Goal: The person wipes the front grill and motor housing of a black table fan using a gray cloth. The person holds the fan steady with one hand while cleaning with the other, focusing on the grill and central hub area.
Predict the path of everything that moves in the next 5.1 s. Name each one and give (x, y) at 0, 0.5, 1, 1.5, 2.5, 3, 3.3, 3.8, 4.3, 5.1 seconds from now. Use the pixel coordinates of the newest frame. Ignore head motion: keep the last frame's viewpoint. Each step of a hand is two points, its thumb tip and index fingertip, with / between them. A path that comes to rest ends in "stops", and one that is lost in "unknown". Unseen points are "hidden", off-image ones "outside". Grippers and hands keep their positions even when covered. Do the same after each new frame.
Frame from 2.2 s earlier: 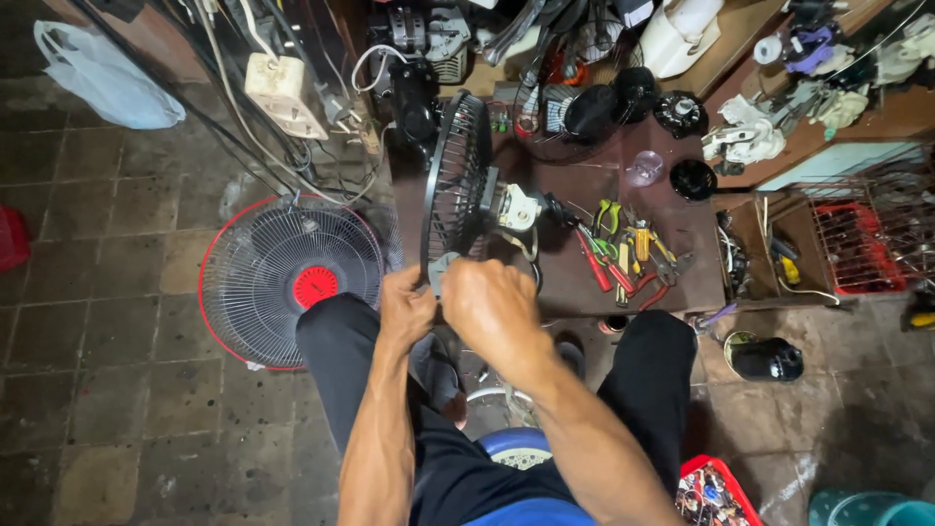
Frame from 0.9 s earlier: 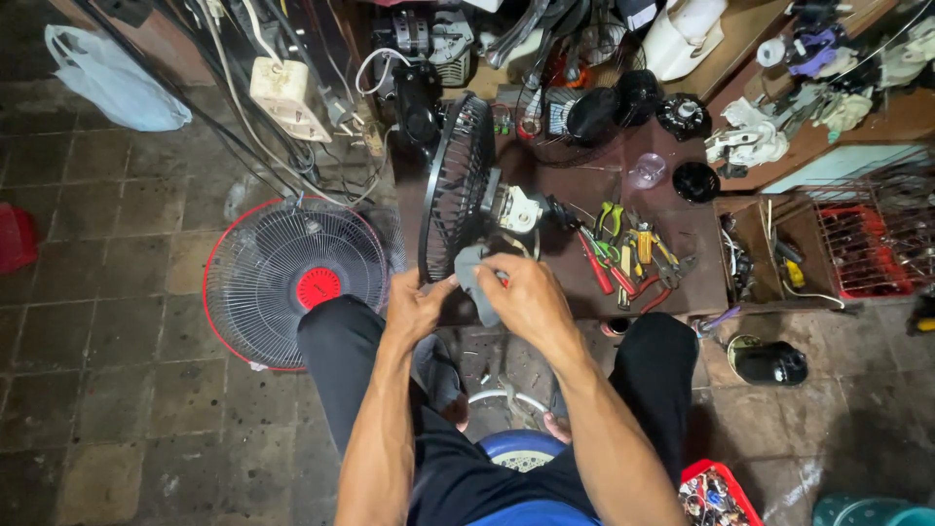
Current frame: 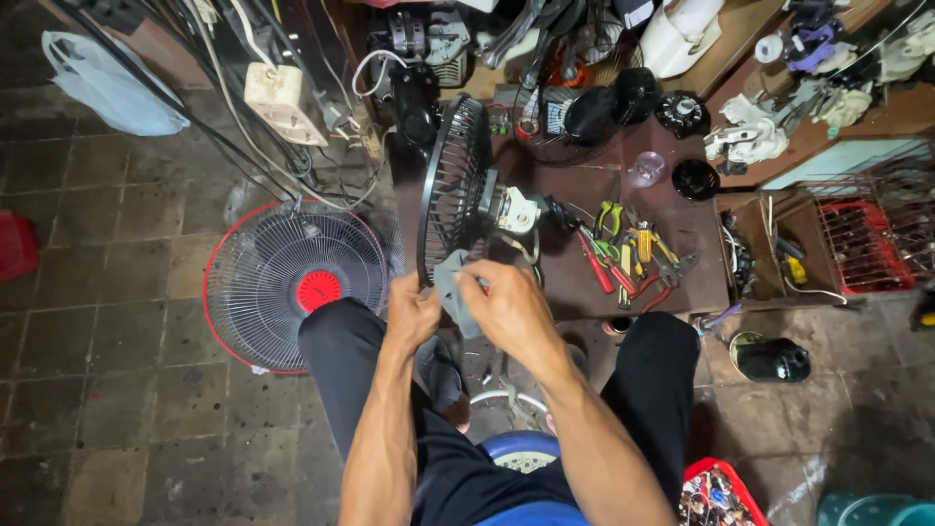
gray cloth: (454, 289) (451, 291) (452, 298) (494, 288) (481, 260) (485, 253) (487, 248) (490, 256) (485, 252) (489, 279)
left hand: (449, 279)/(451, 287) (451, 283)/(447, 293) (452, 284)/(446, 297) (465, 275)/(459, 272) (464, 262)/(458, 272) (467, 259)/(461, 266) (464, 262)/(459, 267) (469, 262)/(462, 263) (467, 256)/(461, 264) (467, 254)/(462, 265)
right hand: (458, 277)/(453, 278) (449, 284)/(449, 283) (452, 296)/(452, 293) (500, 285)/(501, 279) (489, 266)/(487, 257) (492, 257)/(491, 247) (490, 260)/(487, 250) (497, 266)/(496, 255) (490, 259)/(491, 249) (496, 272)/(496, 269)

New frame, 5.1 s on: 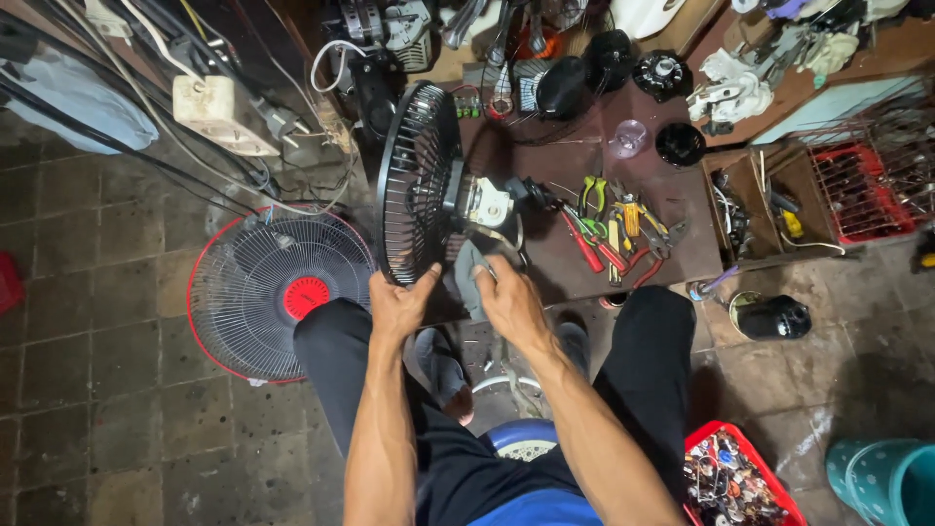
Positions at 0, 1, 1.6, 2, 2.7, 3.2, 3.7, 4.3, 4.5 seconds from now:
gray cloth: (469, 276) (466, 250) (468, 249) (462, 268) (464, 262) (466, 266) (468, 269) (467, 256) (459, 263)
right hand: (475, 269)/(476, 265) (474, 255)/(474, 245) (477, 252)/(474, 242) (471, 257)/(466, 248) (466, 249)/(466, 241) (467, 251)/(464, 248) (470, 253)/(471, 248) (463, 246)/(467, 240) (451, 250)/(453, 244)

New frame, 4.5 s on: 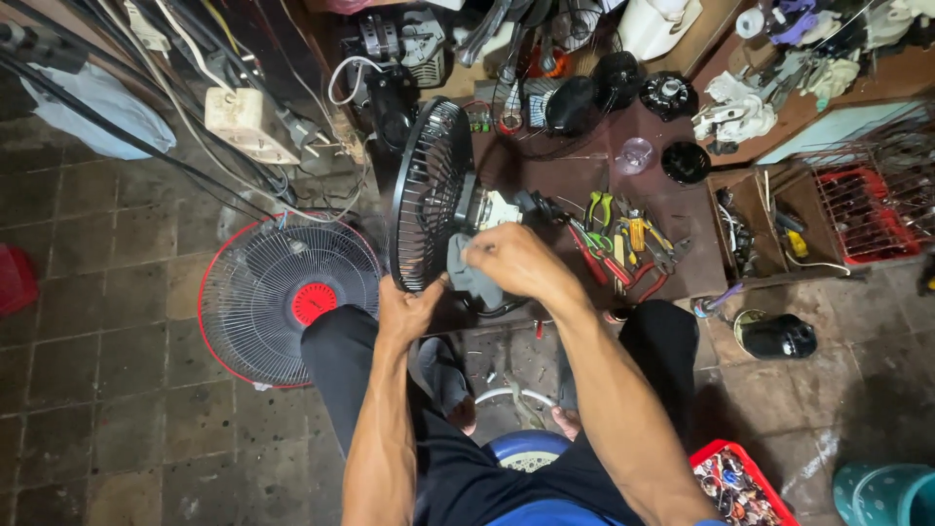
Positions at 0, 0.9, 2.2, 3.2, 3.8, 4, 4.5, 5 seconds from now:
gray cloth: (469, 272) (503, 278) (521, 399) (479, 332) (447, 307) (453, 309) stops
left hand: (450, 270)/(446, 276) (454, 274)/(445, 275) (388, 298)/(377, 282) (441, 304)/(418, 277) (437, 290)/(431, 282) stops
right hand: (462, 258)/(463, 253) (521, 271)/(512, 275) (533, 386)/(526, 379) (493, 334)/(487, 317) (454, 296)/(450, 281) (458, 303)/(454, 287) (466, 305)/(462, 292) (463, 307)/(458, 294)

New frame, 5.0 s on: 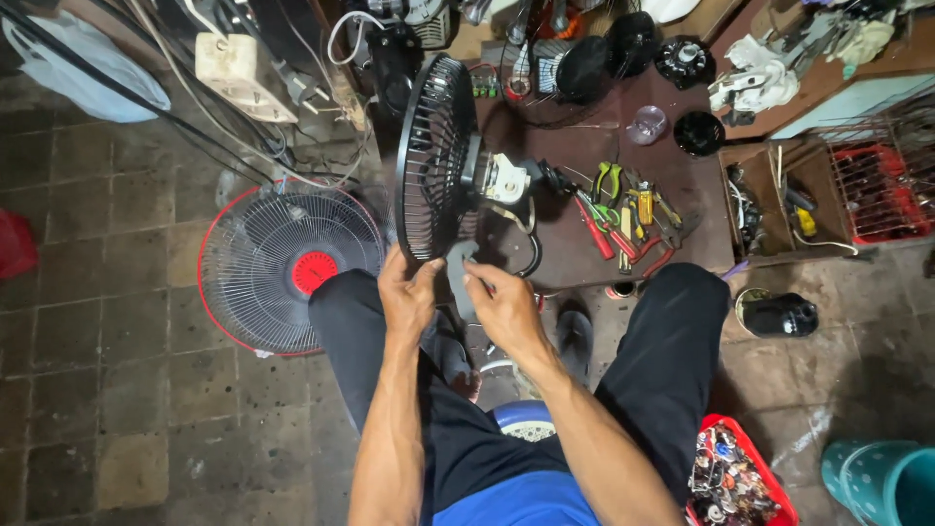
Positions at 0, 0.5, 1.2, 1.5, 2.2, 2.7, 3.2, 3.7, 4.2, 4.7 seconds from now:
left hand: (440, 257)/(432, 251) (439, 259)/(435, 255) (442, 260)/(436, 252) (439, 259)/(435, 252) (438, 258)/(436, 252) (438, 260)/(435, 253) (459, 261)/(447, 245) (451, 257)/(444, 243) stops
right hand: (465, 277)/(461, 264) (465, 274)/(460, 261) (465, 258)/(460, 249) (477, 267)/(470, 257) (464, 254)/(460, 244) (465, 258)/(460, 248) (473, 255)/(467, 246) (469, 254)/(466, 244) (473, 257)/(470, 247) (464, 252)/(464, 243)

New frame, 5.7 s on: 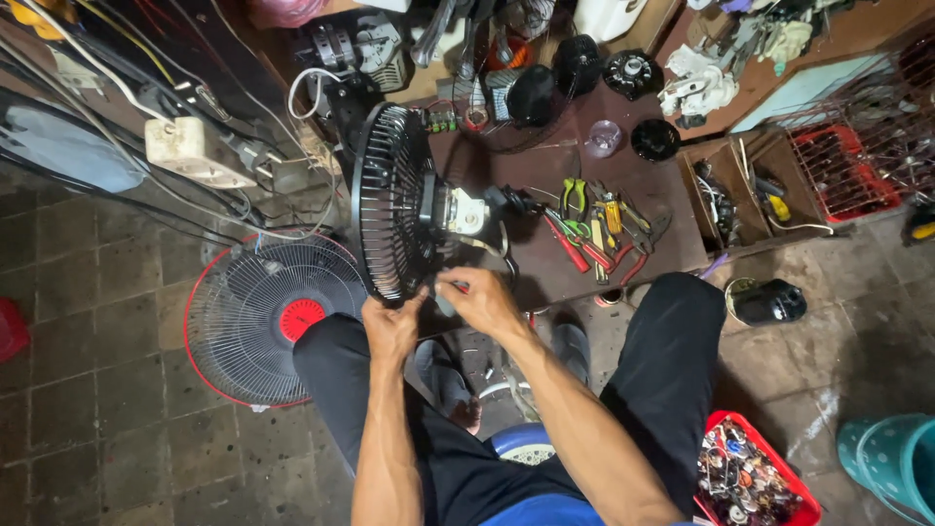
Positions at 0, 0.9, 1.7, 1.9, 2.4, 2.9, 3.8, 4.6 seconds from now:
right hand: (442, 286)/(438, 279) (444, 293)/(438, 283) (441, 293)/(433, 284) (444, 300)/(437, 289) (455, 304)/(448, 294) (440, 301)/(433, 293) stops

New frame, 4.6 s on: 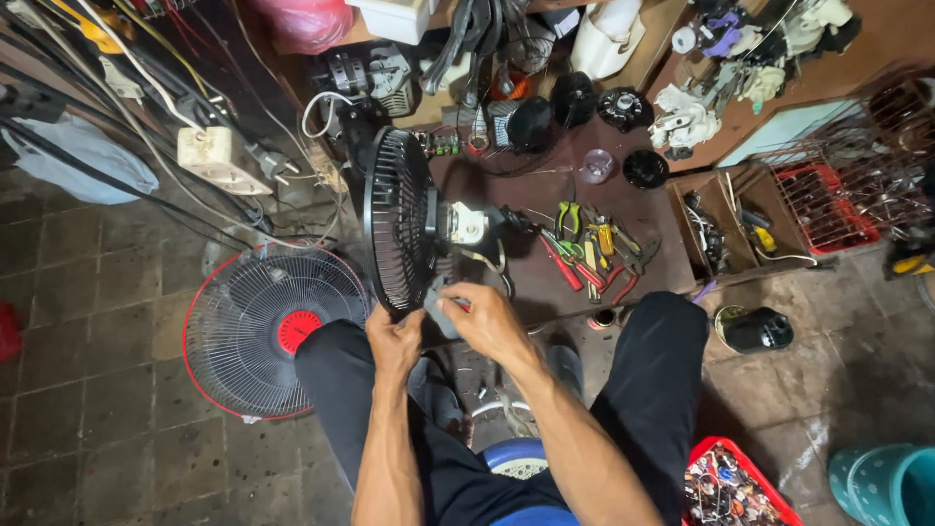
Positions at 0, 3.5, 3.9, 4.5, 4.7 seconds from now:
gray cloth: (440, 307) (526, 369) (533, 365) (474, 334) (451, 304)
right hand: (442, 305)/(436, 297) (534, 375)/(532, 364) (530, 372)/(528, 361) (482, 340)/(480, 326) (457, 307)/(455, 294)

